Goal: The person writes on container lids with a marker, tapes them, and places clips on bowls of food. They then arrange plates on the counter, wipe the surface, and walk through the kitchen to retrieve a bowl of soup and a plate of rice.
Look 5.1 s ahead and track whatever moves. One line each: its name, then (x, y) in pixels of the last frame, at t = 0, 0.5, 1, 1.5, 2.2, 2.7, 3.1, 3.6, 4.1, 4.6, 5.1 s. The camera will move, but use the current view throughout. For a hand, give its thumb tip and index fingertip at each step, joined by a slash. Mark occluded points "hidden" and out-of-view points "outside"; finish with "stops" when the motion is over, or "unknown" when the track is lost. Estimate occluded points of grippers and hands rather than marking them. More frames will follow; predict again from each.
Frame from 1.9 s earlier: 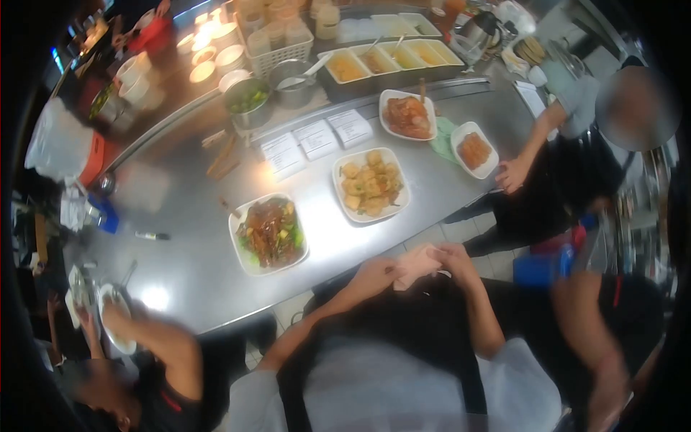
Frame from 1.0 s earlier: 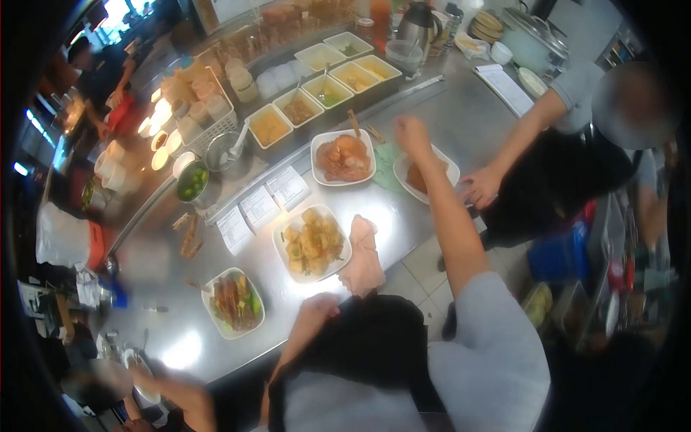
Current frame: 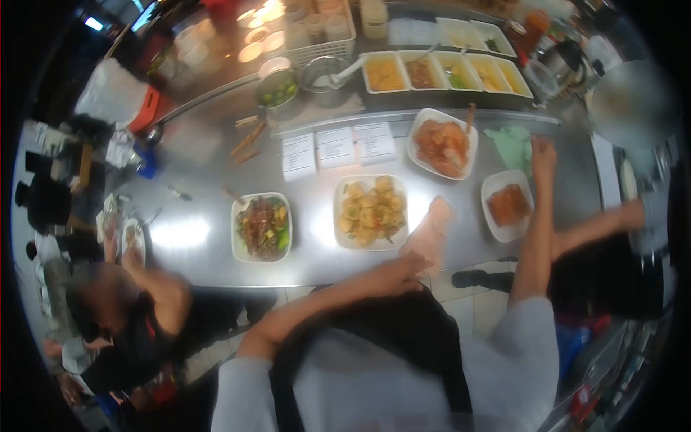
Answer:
pink cloth: (429, 235) (424, 236) (412, 241) (428, 229) stops
marker pen: (179, 193) (179, 193) (179, 193) (179, 193) (179, 193) (179, 193) (176, 190) (180, 183) (236, 150) (316, 116) (316, 116)
left hand: (417, 284)/(428, 261) (338, 294)/(340, 293) (209, 264)/(222, 264) (213, 245)/(221, 245) (230, 188)/(209, 164) (264, 144)/(261, 120) (193, 178)/(189, 175) (184, 193)/(182, 193) (299, 113)/(305, 105) (451, 241)/(464, 206) (201, 214)/(206, 199)
right hand: (530, 148)/(533, 149) (438, 224)/(441, 216) (393, 237)/(394, 230) (241, 155)/(248, 142) (474, 225)/(460, 247) (466, 235)/(453, 248) (454, 224)/(444, 234) (455, 224)/(448, 233) (458, 229)/(449, 233) (509, 278)/(517, 218) (465, 184)/(461, 177)

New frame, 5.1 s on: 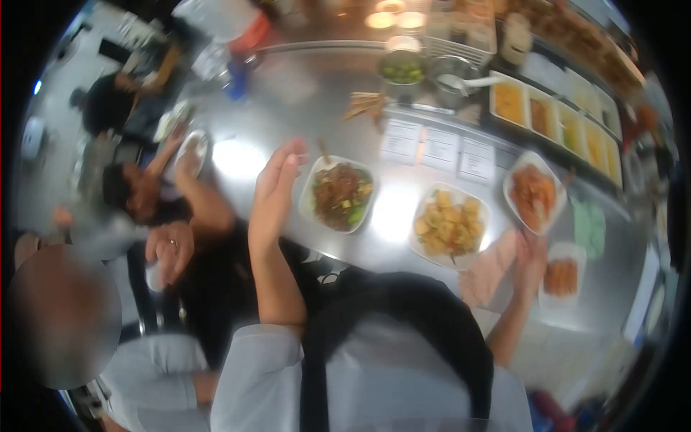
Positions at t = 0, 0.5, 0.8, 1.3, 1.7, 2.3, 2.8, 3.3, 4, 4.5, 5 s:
white plate of meat and greens: (340, 194) (337, 196) (339, 194) (291, 122) (287, 86) (284, 81) stops
white plate of roast chicken: (533, 192) (535, 192) (536, 195) (492, 151) (326, 82) stops
small white plate of spring rolls: (561, 275) (561, 275) (561, 275) (561, 275) (561, 275) (561, 275) (564, 275) (564, 234) (352, 176) (547, 214) (565, 221)
left hand: (297, 161)/(305, 146) (304, 210)/(308, 201) (305, 211)/(311, 199) (266, 144)/(273, 136) (263, 100)/(271, 96) (259, 98)/(250, 92) (403, 252)/(419, 235) (354, 233)/(359, 217) (256, 186)/(274, 183) (351, 224)/(363, 217) (415, 236)/(425, 221)
right hand: (539, 240)/(537, 231) (540, 231)/(535, 224) (543, 231)/(540, 222) (519, 198)/(516, 183) (341, 92)/(344, 91) (447, 118)/(448, 121) (545, 300)/(543, 291) (555, 285)/(562, 270) (371, 223)/(379, 207) (545, 253)/(544, 242) (522, 266)/(527, 261)

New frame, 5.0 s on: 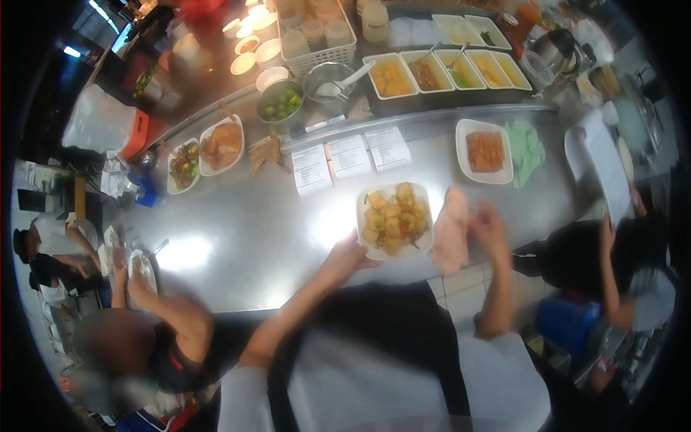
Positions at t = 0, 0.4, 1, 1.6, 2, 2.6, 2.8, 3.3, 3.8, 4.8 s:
pink cloth: (451, 231) (513, 223) (510, 217) stops
white plate of fried tofu: (395, 219) (431, 205) (447, 165) stops
wooden clothespin: hidden hidden hidden hidden hidden hidden hidden (248, 142) (258, 171) hidden
left hand: (367, 247)/(370, 228) (408, 239)/(409, 214) (435, 192)/(431, 178) (264, 243)/(267, 240) (255, 252)/(257, 249) (261, 253)/(264, 251) (256, 254)/(259, 252) (256, 254)/(261, 254) (248, 230)/(245, 221) (274, 194)/(261, 173)
right hand: (477, 214)/(479, 207) (524, 202)/(527, 191) (526, 184)/(528, 174) (515, 178)/(517, 173) (263, 172)/(256, 168) (270, 152)/(270, 148) (265, 145)/(263, 141) (253, 143)/(256, 140) (260, 173)/(278, 172) (453, 136)/(455, 123)

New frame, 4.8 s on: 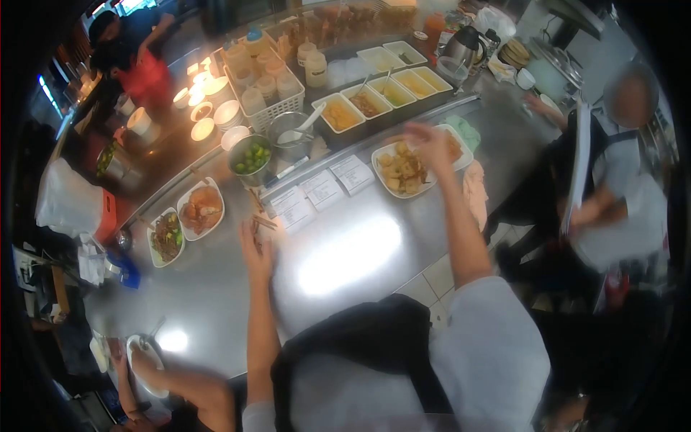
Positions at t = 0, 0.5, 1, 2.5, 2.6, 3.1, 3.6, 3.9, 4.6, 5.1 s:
white paper order ticket: (322, 189) (322, 189) (322, 189) (322, 189) (322, 189) (322, 189) (322, 189) (322, 189) (318, 190) (298, 239)
left hand: (266, 239)/(250, 223) (235, 251)/(226, 243) outside (230, 295)/(237, 299) (229, 295)/(236, 297) (230, 292)/(236, 296) (229, 291)/(233, 293) (248, 270)/(241, 266) (261, 250)/(255, 247) (268, 246)/(281, 231)
right hand: (406, 141)/(404, 131) (420, 119)/(417, 119) (378, 174)/(373, 168) (180, 119)/(182, 116) (221, 51)/(224, 45) (326, 21)/(323, 16) (317, 37)/(318, 33) (352, 288)/(352, 287) (327, 194)/(334, 179) (315, 224)/(303, 217)

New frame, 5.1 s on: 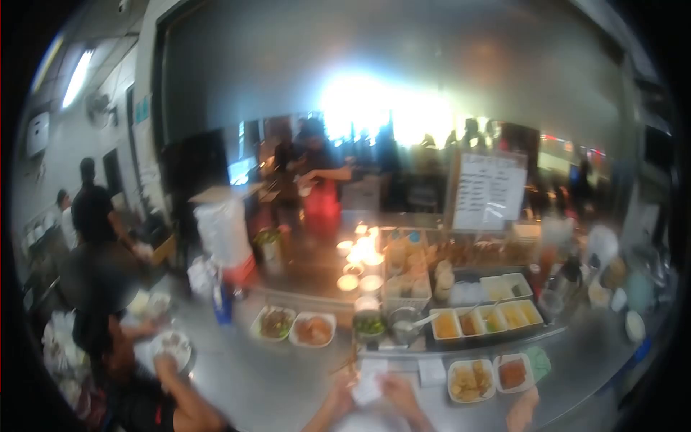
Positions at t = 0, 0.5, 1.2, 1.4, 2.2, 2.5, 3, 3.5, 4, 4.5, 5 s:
white paper order ticket: (368, 387) (372, 383) (377, 377) (360, 396) (306, 390) (303, 391) (303, 391) (306, 392) (306, 391) (303, 397) (402, 372)
left hand: (348, 377)/(362, 375) (342, 371)/(335, 347) (316, 346)/(332, 321) (335, 372)/(351, 371) (292, 393)/(287, 383) (310, 405)/(299, 392) (311, 407)/(292, 390) (311, 407)/(294, 389) (312, 408)/(294, 390) (311, 407)/(291, 389) (301, 404)/(287, 389)
right hand: (386, 383)/(382, 375) (378, 393)/(372, 385) (397, 402)/(385, 382) (381, 401)/(370, 394) (325, 399)/(316, 393) (326, 394)/(323, 391) (321, 399)/(315, 395) (327, 390)/(326, 387) (330, 378)/(329, 375) (314, 391)/(310, 382) (408, 372)/(406, 363)

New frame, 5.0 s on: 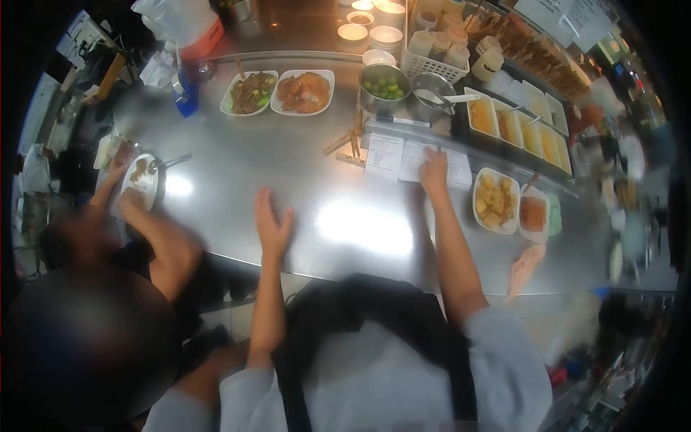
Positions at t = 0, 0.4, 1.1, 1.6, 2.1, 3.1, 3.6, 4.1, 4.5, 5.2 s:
white paper order ticket: (458, 170) (458, 170) (454, 165) (448, 163) (443, 164) (443, 164) (443, 164) hidden hidden hidden
left hand: (289, 209)/(269, 189) (278, 200)/(264, 183) (350, 164)/(344, 149) (410, 170)/(414, 150) (412, 174)/(419, 154) (422, 268)/(429, 256) (438, 285)/(433, 284) (503, 369)/(505, 367) (551, 411)/(553, 408) (564, 379)/(570, 375)
right hand: (426, 165)/(425, 150) (420, 162)/(422, 148) (446, 178)/(451, 163) (437, 171)/(448, 158) (449, 276)/(453, 264) (389, 353)/(386, 352) (388, 367)/(384, 369) (414, 395)/(409, 392) (510, 392)/(507, 389) (517, 357)/(515, 355)

